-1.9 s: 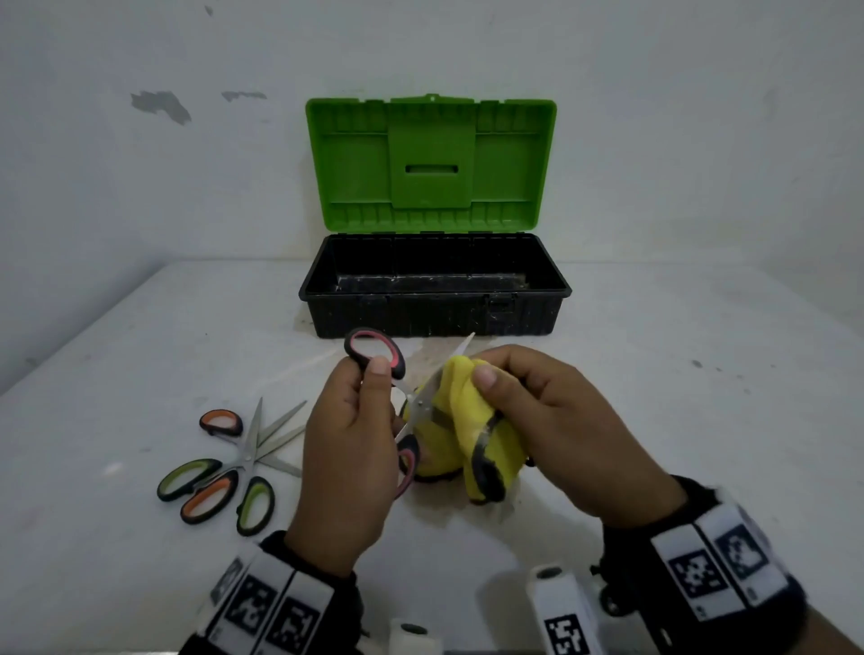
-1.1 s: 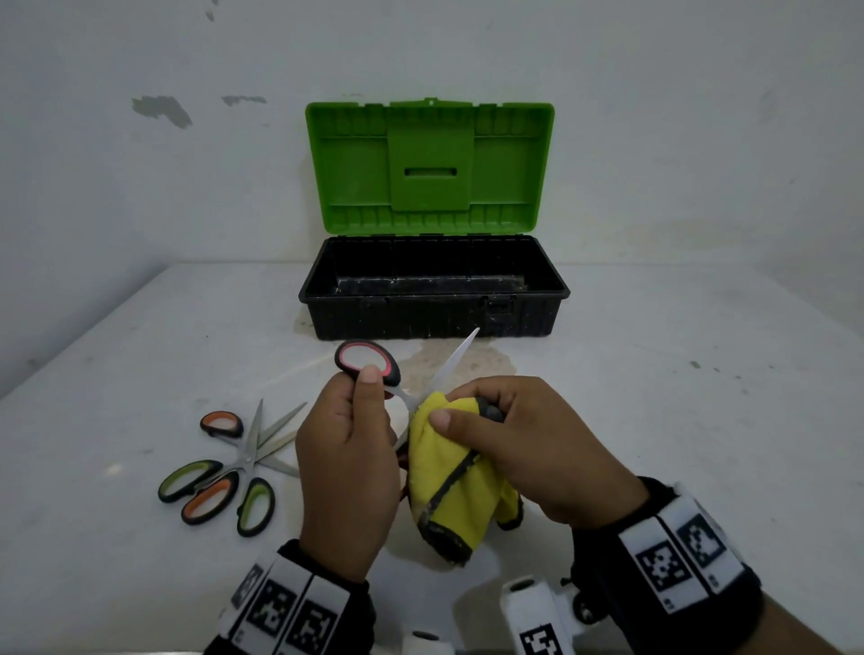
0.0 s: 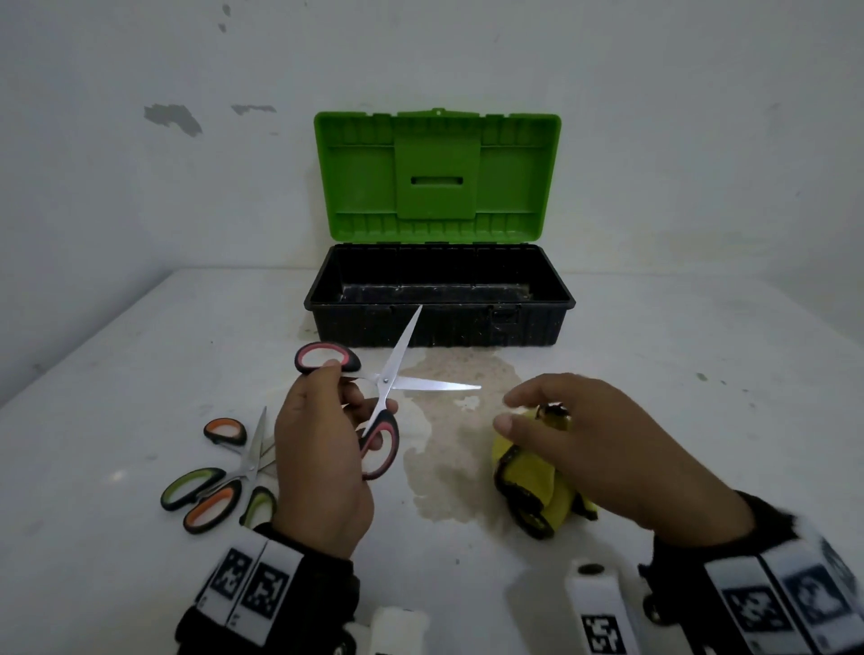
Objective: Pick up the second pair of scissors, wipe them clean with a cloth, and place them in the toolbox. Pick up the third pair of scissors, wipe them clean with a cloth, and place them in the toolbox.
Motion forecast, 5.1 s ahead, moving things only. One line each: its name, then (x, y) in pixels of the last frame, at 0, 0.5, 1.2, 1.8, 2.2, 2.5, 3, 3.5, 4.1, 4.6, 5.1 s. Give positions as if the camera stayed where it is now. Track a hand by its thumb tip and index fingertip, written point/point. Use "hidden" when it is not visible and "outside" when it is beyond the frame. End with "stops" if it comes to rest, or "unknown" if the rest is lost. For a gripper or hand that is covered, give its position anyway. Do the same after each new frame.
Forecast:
small pink-handled scissors: (382, 382) (433, 379) (422, 395) (418, 387) (408, 378) hidden hidden hidden (397, 294) stops
left hand: (343, 365)/(360, 373) (395, 382)/(407, 380) (410, 428)/(405, 424) (384, 409)/(389, 393) (371, 381)/(376, 360) unknown
right hand: (498, 415)/(501, 398) (442, 420)/(437, 443) (447, 412)/(442, 434) (458, 362)/(422, 419) (440, 372)/(421, 405) unknown

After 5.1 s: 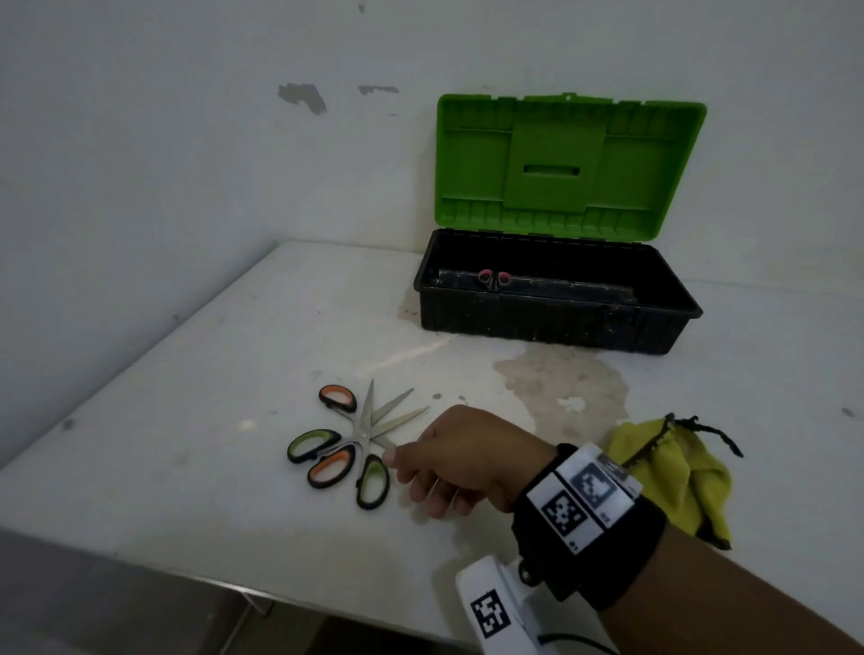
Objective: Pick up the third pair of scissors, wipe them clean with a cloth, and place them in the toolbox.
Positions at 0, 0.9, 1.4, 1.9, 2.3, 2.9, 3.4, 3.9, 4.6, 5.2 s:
yellow cloth: (671, 475) (671, 475) (671, 475) (671, 475) (640, 479) (686, 485) (630, 480) (610, 478) (632, 478) (635, 480)
green-handled scissors: (360, 440) hidden hidden (565, 435) (576, 432) (583, 416) (606, 422) (598, 435) (615, 439) (591, 439)

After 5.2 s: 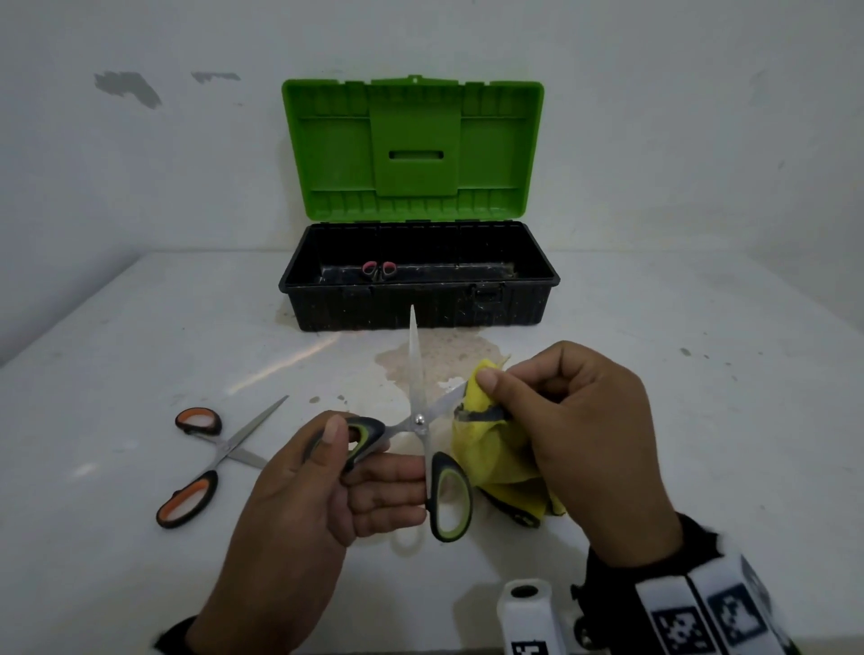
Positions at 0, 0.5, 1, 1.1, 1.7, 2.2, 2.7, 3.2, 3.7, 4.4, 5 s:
yellow cloth: (497, 448) (549, 438) (498, 440) (493, 415) (494, 417) (486, 430) (499, 440) (474, 441) (493, 442) (478, 449) (479, 451)
green-handled scissors: (419, 421) (421, 421) (439, 402) (437, 399) (434, 398) (431, 402) (424, 408) (425, 415) (420, 415) (421, 418) (414, 417)
left hand: (349, 419)/(389, 441) (353, 428)/(393, 439) (379, 401)/(417, 415) (378, 401)/(418, 412) (380, 413)/(420, 417) (367, 413)/(407, 425) (357, 417)/(400, 439) (357, 422)/(393, 433) (370, 411)/(385, 435) (363, 432)/(391, 437) (353, 414)/(381, 435)
right hand: (485, 375)/(503, 389) (562, 342)/(579, 360) (468, 388)/(480, 389) (453, 410)/(471, 389) (440, 415)/(458, 397) (468, 399)/(470, 386) (488, 374)/(488, 360) (464, 404)/(464, 390) (483, 382)/(482, 371) (462, 395)/(461, 388) (462, 397)/(458, 386)

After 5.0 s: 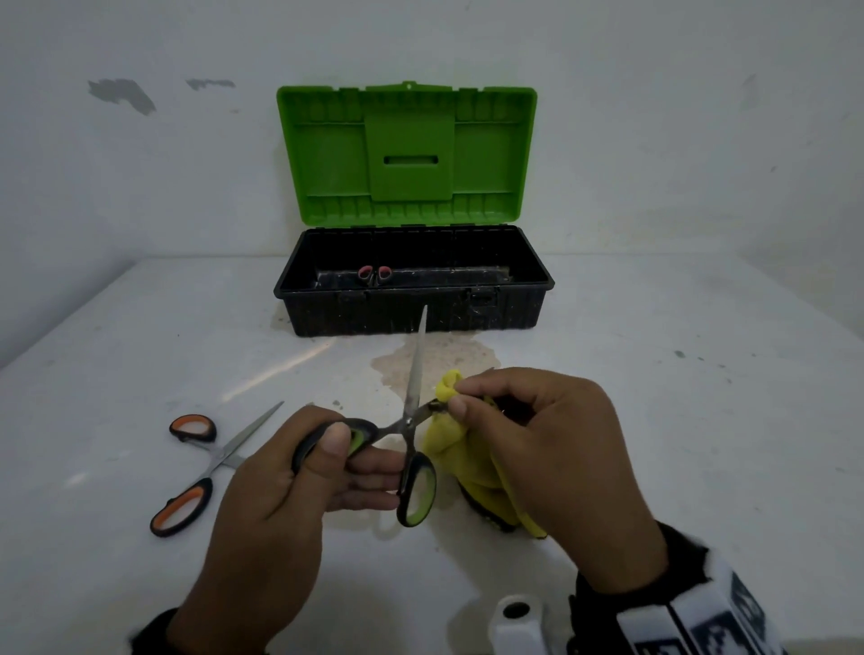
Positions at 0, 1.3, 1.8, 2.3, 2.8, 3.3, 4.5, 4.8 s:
yellow cloth: (473, 456) (465, 446) (463, 444) (541, 456) (488, 455) (446, 455) (485, 459) (502, 466)
green-handled scissors: (408, 423) (404, 407) (397, 410) (383, 413) (399, 439) (390, 440) (392, 444) (389, 450)
left hand: (347, 421)/(375, 441) (352, 398)/(379, 407) (325, 380)/(386, 403) (327, 377)/(374, 406) (351, 377)/(396, 423) (345, 378)/(391, 428) (341, 364)/(386, 420) (331, 366)/(382, 425)
right hand: (456, 403)/(452, 391) (430, 429)/(427, 409) (434, 424)/(433, 407) (557, 381)/(557, 374) (466, 435)/(454, 420) (417, 458)/(412, 431) (464, 392)/(463, 387) (483, 375)/(482, 369)

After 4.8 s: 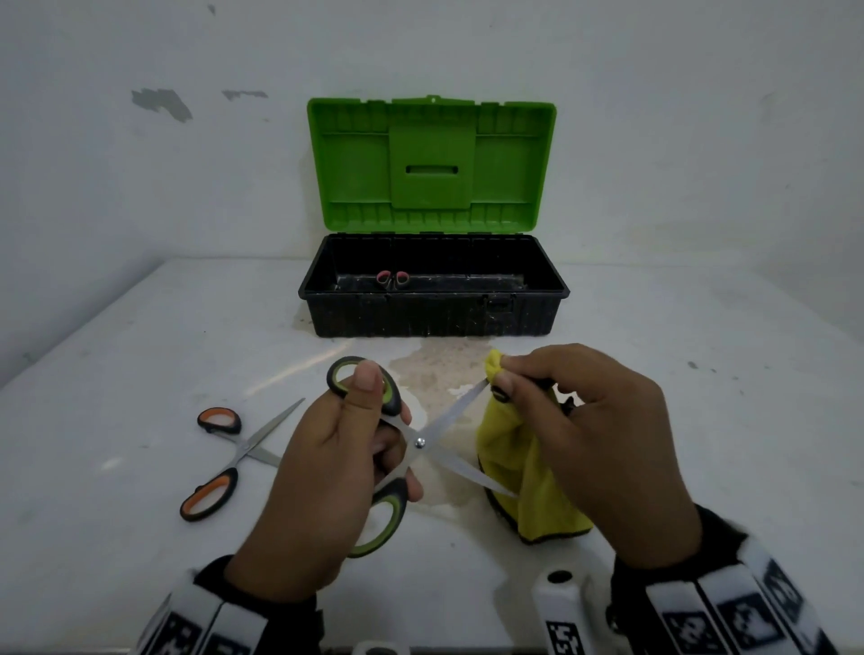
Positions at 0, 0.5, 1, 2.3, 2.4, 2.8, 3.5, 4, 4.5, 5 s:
yellow cloth: (524, 462) (492, 474) (490, 480) (516, 488) (516, 487) (488, 488) (518, 476) (500, 500) (506, 499) (540, 454)
green-handled scissors: (419, 442) (424, 435) (418, 434) (420, 422) (423, 423) (417, 421) (426, 422) (431, 410) (442, 408) (448, 416)
left hand: (369, 360)/(410, 420) (384, 352)/(420, 407) (376, 338)/(411, 404) (390, 328)/(411, 398) (392, 328)/(413, 401) (392, 331)/(420, 396) (405, 350)/(422, 399) (422, 370)/(427, 421) (450, 388)/(442, 415) (442, 398)/(435, 434)
right hand: (507, 376)/(506, 370) (469, 405)/(456, 393) (456, 422)/(446, 412) (487, 420)/(474, 415) (485, 410)/(471, 404) (452, 425)/(440, 419) (487, 393)/(476, 381) (460, 421)/(451, 408) (472, 413)/(462, 400) (524, 366)/(514, 361)

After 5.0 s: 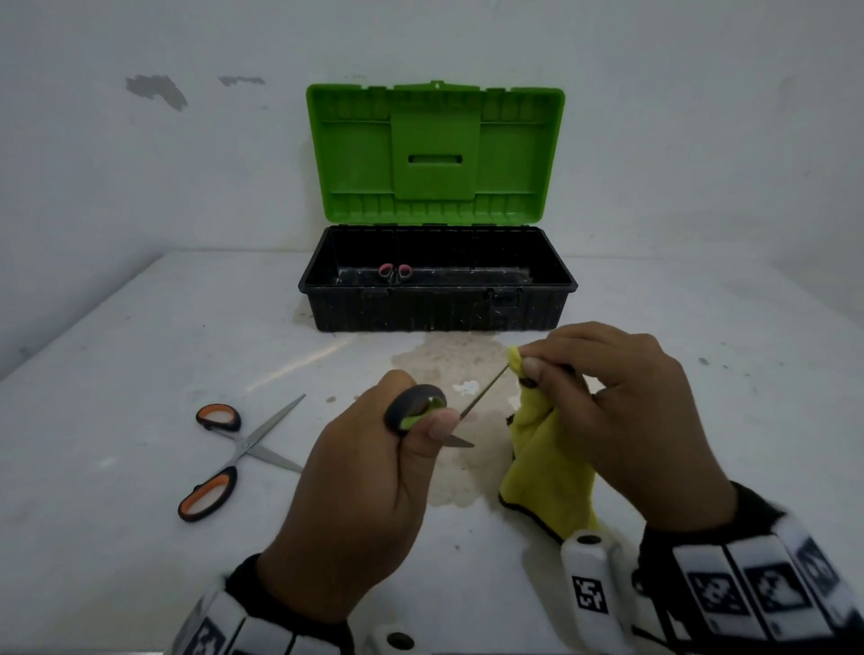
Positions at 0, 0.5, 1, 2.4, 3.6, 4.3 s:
yellow cloth: (548, 456) (522, 501) (543, 424) (528, 427) (489, 479) (484, 480)
green-handled scissors: (452, 420) (422, 428) (423, 426) (438, 440) (442, 394) (449, 360)
left hand: (446, 402)/(438, 438) (377, 348)/(410, 408) (364, 346)/(404, 402) (398, 362)/(417, 433) (436, 402)/(444, 394) (418, 404)/(427, 383)
right hand: (531, 364)/(521, 359) (459, 423)/(449, 411) (571, 320)/(582, 333) (536, 359)/(562, 364) (474, 431)/(473, 444) (496, 406)/(475, 410)

